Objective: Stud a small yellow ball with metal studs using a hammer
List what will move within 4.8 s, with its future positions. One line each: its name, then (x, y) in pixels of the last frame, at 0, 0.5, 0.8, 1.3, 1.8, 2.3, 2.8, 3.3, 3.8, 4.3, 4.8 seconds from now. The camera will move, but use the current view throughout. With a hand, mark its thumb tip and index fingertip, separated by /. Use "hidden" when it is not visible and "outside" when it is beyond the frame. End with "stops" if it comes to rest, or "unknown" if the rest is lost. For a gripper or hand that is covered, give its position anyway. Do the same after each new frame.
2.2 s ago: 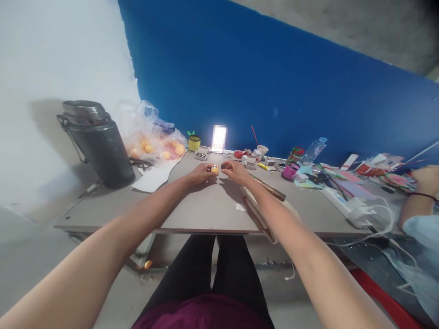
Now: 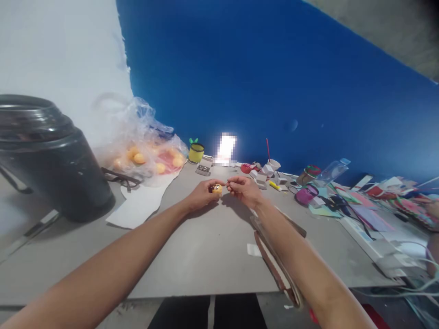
left hand: (223, 197)/(226, 186) (225, 199)/(225, 193) (226, 199)/(223, 197) (223, 195)/(223, 199) (223, 195)/(221, 199) (223, 197)/(223, 191) (227, 201)/(224, 196) stops
right hand: (227, 183)/(229, 181) (229, 193)/(229, 187) (227, 194)/(228, 190) (223, 193)/(223, 191) (222, 195)/(218, 194) (225, 191)/(224, 192) (222, 196)/(222, 196) stops

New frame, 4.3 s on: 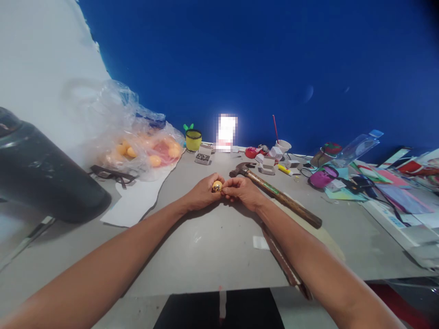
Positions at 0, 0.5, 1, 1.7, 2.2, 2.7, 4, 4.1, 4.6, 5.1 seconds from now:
small yellow ball: (217, 186) (217, 186) (217, 186) (217, 183) (215, 183) (207, 181) (205, 179) (206, 181) (206, 182) (209, 186)
left hand: (229, 195)/(224, 188) (229, 193)/(224, 188) (226, 192)/(222, 188) (224, 189)/(220, 185) (224, 192)/(220, 181) (218, 186)/(214, 181) (215, 183)/(211, 180) (215, 183)/(212, 181) (220, 186)/(215, 190) (221, 191)/(219, 189)
right hand: (221, 191)/(223, 189) (220, 190)/(223, 190) (219, 190)/(223, 190) (219, 186)/(220, 186) (224, 181)/(227, 182) (221, 195)/(222, 194) (224, 189)/(224, 192) (224, 188)/(224, 191) stops

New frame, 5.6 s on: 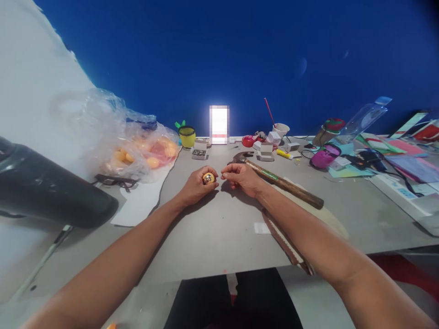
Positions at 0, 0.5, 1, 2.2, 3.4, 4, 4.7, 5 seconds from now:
small yellow ball: (209, 178) (211, 180) (213, 182) (212, 182) (219, 180) (220, 176) stops
left hand: (218, 184)/(216, 180) (220, 184)/(215, 181) (221, 188)/(217, 180) (222, 186)/(221, 169) (225, 182)/(228, 171) (221, 175)/(219, 169) (224, 178)/(225, 168) (226, 183)/(228, 166)
right hand: (221, 176)/(223, 174) (218, 180)/(220, 179) (216, 182)/(220, 182) (217, 188)/(211, 181) (219, 177)/(221, 177) (220, 178)/(211, 169) (221, 176)/(214, 170) (219, 176)/(217, 170)

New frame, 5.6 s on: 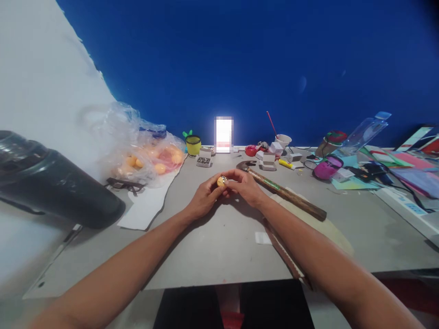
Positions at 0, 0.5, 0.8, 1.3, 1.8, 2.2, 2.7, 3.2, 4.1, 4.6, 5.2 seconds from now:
small yellow ball: (222, 182) (222, 183) (222, 183) (223, 183) (224, 184) (223, 183) (222, 182) (216, 178) (210, 180) stops
claw hammer with wooden handle: (280, 190) (280, 190) (280, 190) (280, 190) (280, 190) (280, 190) (280, 190) (278, 190) (263, 179) (264, 178) (279, 189)
left hand: (228, 186)/(229, 174) (222, 180)/(223, 177) (223, 179)/(223, 178) (223, 180)/(222, 180) (224, 181)/(223, 180) (224, 181)/(224, 179) (226, 185)/(225, 178) (221, 184)/(218, 171) (219, 187)/(217, 181) (220, 187)/(220, 176) (217, 179)/(218, 173)
right hand: (221, 182)/(222, 178) (221, 183)/(221, 178) (220, 185)/(220, 178) (222, 188)/(217, 181) (223, 186)/(218, 181) (223, 186)/(217, 179) (225, 183)/(217, 177) (252, 179)/(257, 176) (236, 171)/(234, 164) (239, 171)/(236, 161) (249, 174)/(248, 167)

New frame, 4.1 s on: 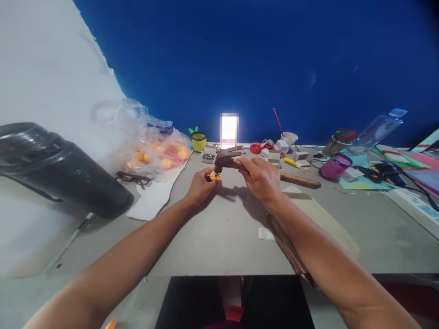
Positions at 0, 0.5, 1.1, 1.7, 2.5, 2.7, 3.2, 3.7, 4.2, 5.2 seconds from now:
claw hammer with wooden handle: (268, 173) (268, 172) (282, 184) (279, 188) stops
small metal stud: hidden hidden hidden hidden hidden hidden hidden hidden (212, 146) (224, 181)
right hand: (240, 167)/(238, 160) (243, 167)/(241, 157) (253, 170)/(252, 164) (250, 167)/(251, 166) (205, 157)/(204, 157) (204, 157)/(204, 157) (204, 156)/(203, 156) (205, 157)/(204, 157) (210, 149)/(211, 149) (224, 181)/(226, 181)

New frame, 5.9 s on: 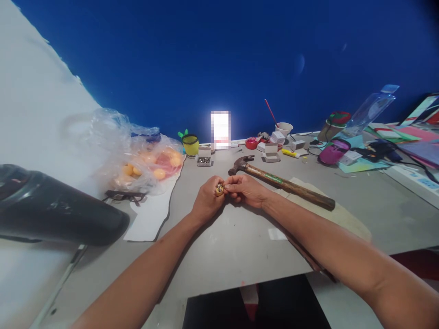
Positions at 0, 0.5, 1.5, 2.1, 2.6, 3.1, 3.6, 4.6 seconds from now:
small yellow ball: (219, 189) (220, 189) (222, 188) (222, 188) (220, 186) (217, 186) (212, 182) (218, 184)
left hand: (227, 190)/(224, 189) (227, 191)/(224, 190) (222, 188)/(222, 189) (227, 188)/(224, 189) (228, 190)/(224, 188) (232, 188)/(225, 186) (228, 184)/(218, 178) (225, 187)/(223, 180)

